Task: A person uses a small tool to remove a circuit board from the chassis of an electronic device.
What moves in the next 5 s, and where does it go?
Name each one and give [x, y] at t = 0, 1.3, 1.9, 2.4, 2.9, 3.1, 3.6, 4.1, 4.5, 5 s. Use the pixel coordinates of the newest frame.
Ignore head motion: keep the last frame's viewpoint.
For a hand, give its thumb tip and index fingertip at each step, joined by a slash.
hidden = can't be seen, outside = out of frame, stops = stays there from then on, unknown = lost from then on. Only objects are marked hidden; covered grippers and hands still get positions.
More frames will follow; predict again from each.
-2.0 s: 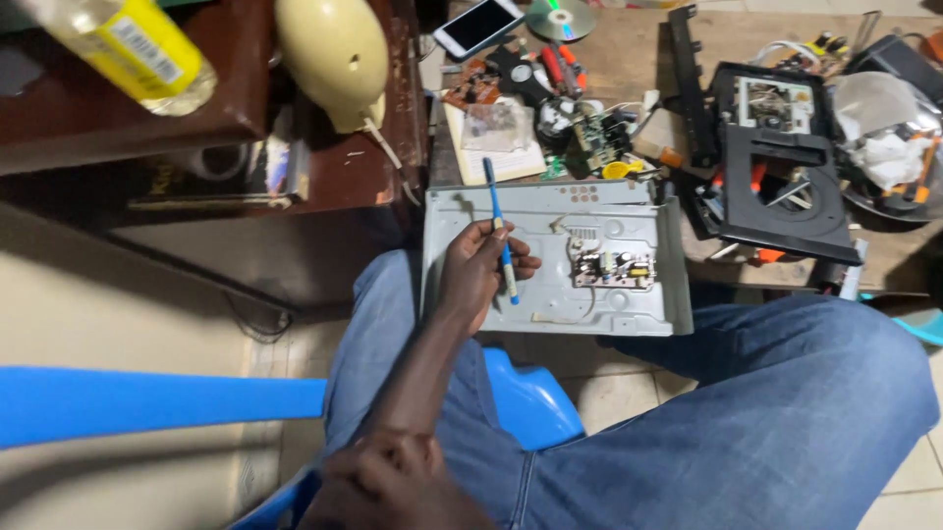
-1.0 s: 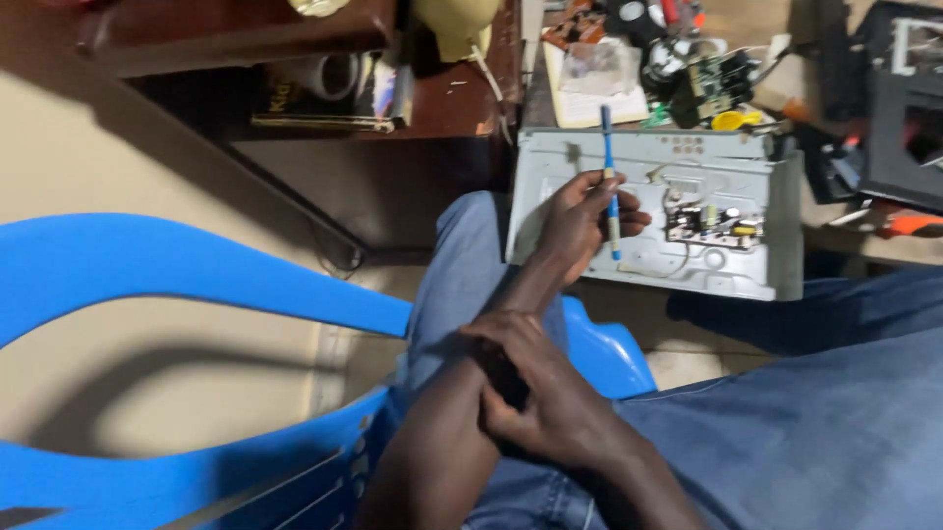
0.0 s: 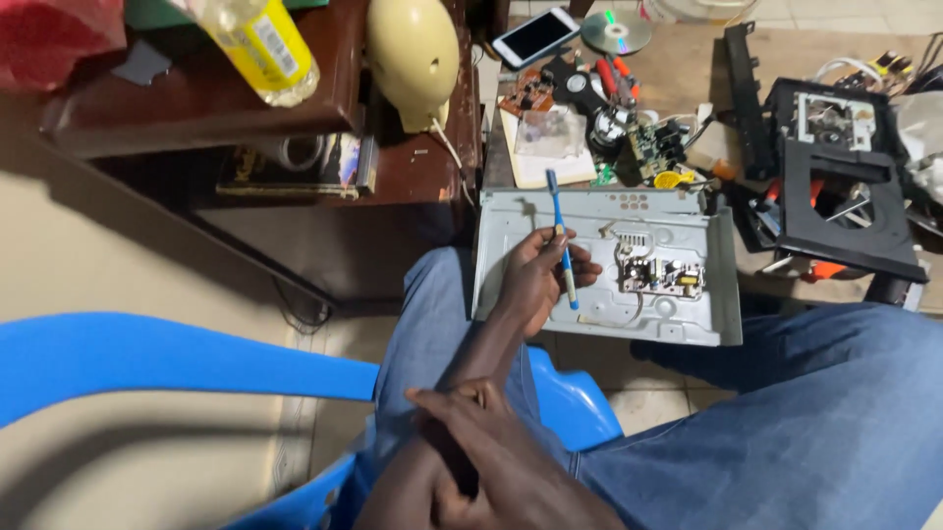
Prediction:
blue toothbrush: [561, 238] [571, 235] [575, 223] [565, 210] [566, 189] [576, 200] [608, 249] [604, 256] [607, 248] [603, 245]
small red-handled screwdriver: [607, 78] [607, 78] [607, 78] [619, 90] [666, 186] [697, 249] [654, 266] [648, 271] [646, 267] hidden
left hand: [563, 237]/[571, 234] [582, 241]/[584, 236] [587, 239]/[589, 227] [580, 234]/[582, 226] [574, 227]/[575, 225] [586, 236]/[586, 238] [613, 272]/[614, 271] [610, 275]/[613, 270] [605, 270]/[609, 248] [590, 271]/[608, 247]
right hand: [445, 469]/[406, 395] [439, 420]/[428, 401] [643, 91]/[630, 103] [585, 64]/[606, 64] unknown

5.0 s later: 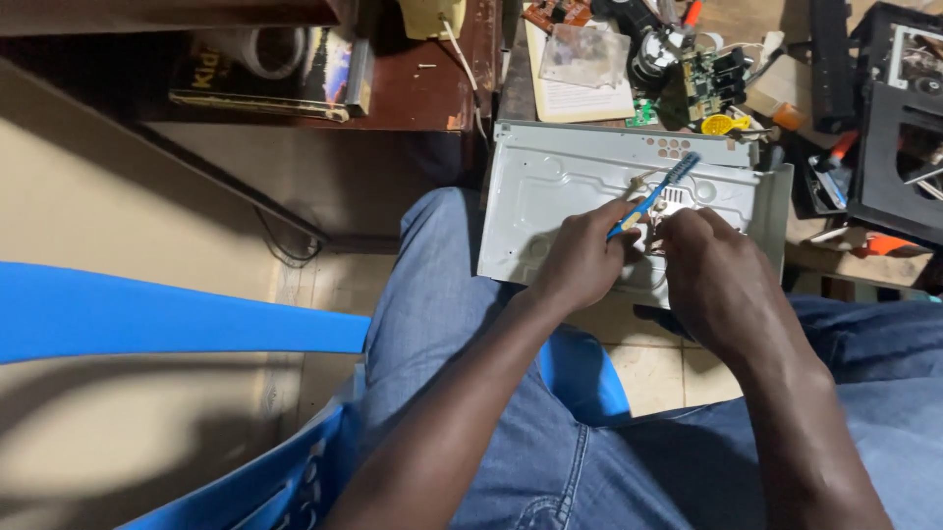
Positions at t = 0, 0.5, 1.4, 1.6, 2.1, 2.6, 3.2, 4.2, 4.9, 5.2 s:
blue toothbrush: [642, 208] [614, 196] [595, 188] [585, 199] stops
small red-handled screwdriver: hidden hidden hidden hidden hidden hidden hidden [816, 251] [812, 233] [801, 235]
left hand: [619, 235]/[643, 208] [616, 214]/[621, 197] [604, 250]/[623, 238] [609, 265]/[631, 260] [627, 291]/[641, 282] [639, 296]/[644, 273] [634, 300]/[634, 285] [664, 252]/[669, 245] [668, 254]/[672, 242] [672, 248]/[666, 245]
right hand: [666, 249]/[680, 249] [668, 246]/[682, 239] [683, 248]/[685, 239] [679, 255]/[679, 241] [674, 254]/[695, 238] [677, 276]/[693, 243] [674, 275]/[674, 244] [789, 261]/[806, 244] [789, 232]/[810, 225] [783, 238]/[800, 231]

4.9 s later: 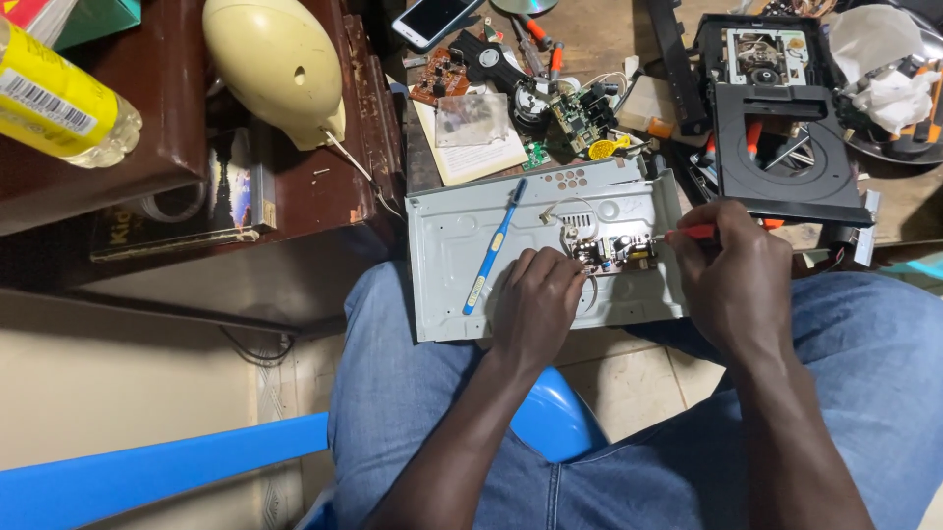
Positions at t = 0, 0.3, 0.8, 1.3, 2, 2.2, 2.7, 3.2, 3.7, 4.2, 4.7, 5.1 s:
small red-handled screwdriver: [693, 233] [684, 237] [685, 238] [688, 235] [687, 230] [685, 223] [682, 219] [673, 217] [679, 217] hidden hidden hidden
left hand: [582, 279]/[582, 267] [584, 272]/[577, 272] [584, 280]/[583, 268] [583, 271]/[578, 273] [542, 92]/[544, 91] [526, 87]/[529, 81] [602, 269]/[597, 229] [590, 273]/[595, 242] [590, 278]/[594, 246] [578, 279]/[595, 251] stops
right hand: [670, 238]/[686, 227] [667, 244]/[680, 234] [663, 243]/[677, 232] [664, 242]/[680, 233] [659, 240]/[671, 226] [662, 233]/[672, 221] [679, 236]/[679, 209] [672, 232]/[666, 211] [669, 227]/[672, 206] [653, 223]/[658, 223] [649, 223]/[663, 225] [651, 220]/[670, 211]

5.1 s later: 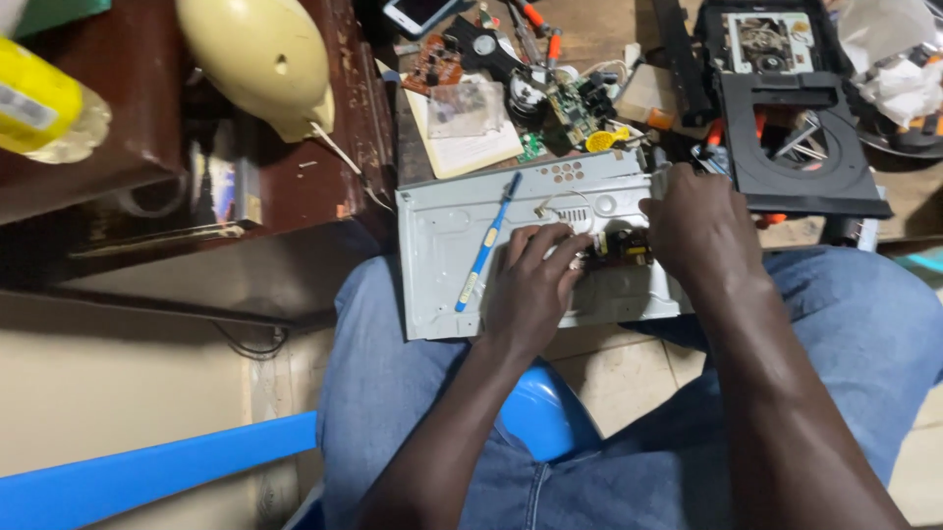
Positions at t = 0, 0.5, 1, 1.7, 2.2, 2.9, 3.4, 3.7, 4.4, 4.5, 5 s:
small red-handled screwdriver: hidden hidden [664, 200] [661, 208] [659, 214] [656, 217] [656, 223] [656, 225] [655, 220] [655, 219] [686, 181]
left hand: [571, 275]/[587, 242] [627, 272]/[613, 223] [717, 374]/[696, 201] [648, 296]/[641, 218] [598, 262]/[596, 223] [574, 269]/[600, 237] [571, 277]/[570, 221] [572, 280]/[573, 223] stops
right hand: [647, 214]/[667, 204] [641, 217]/[654, 202] [647, 217]/[648, 199] [655, 207]/[680, 207] [665, 219]/[644, 217] [665, 222]/[645, 212] [648, 230]/[648, 216] [657, 230]/[648, 215] [659, 226]/[655, 209] [660, 235]/[646, 217] [670, 197]/[676, 179]

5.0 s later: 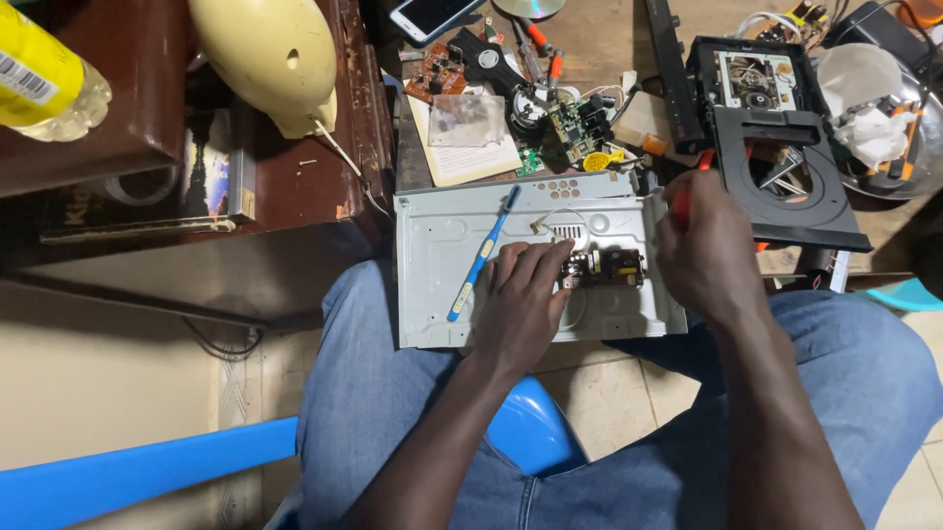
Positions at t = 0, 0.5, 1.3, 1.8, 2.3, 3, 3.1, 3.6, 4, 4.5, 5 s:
small red-handled screwdriver: [678, 205] [638, 235] [659, 212] [667, 211] [654, 217] [655, 218] [651, 225] [644, 233] stops
right hand: [662, 219]/[669, 202] [639, 253]/[653, 258] [639, 222]/[648, 226] [648, 224]/[662, 200] [634, 231]/[650, 206] [642, 230]/[650, 209] [641, 235]/[639, 214] [633, 241]/[639, 222] [637, 240]/[642, 223] [637, 235]/[646, 218] [634, 244]/[636, 222]

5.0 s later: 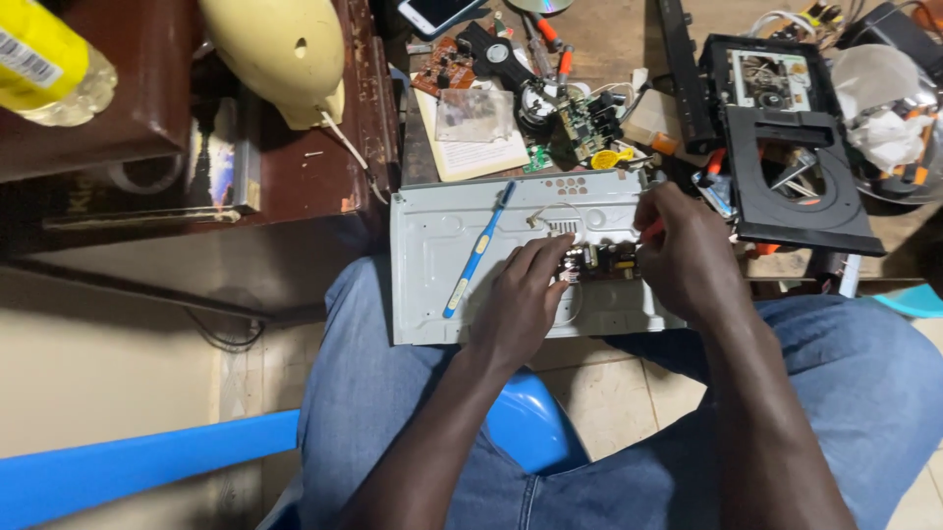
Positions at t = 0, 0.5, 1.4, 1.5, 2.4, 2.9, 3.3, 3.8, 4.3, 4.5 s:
small red-handled screwdriver: [653, 231] [666, 224] [644, 226] [641, 230] [631, 224] stops
right hand: [640, 244]/[643, 221] [643, 240]/[656, 211] [636, 250]/[645, 244] [638, 255]/[646, 250] stops

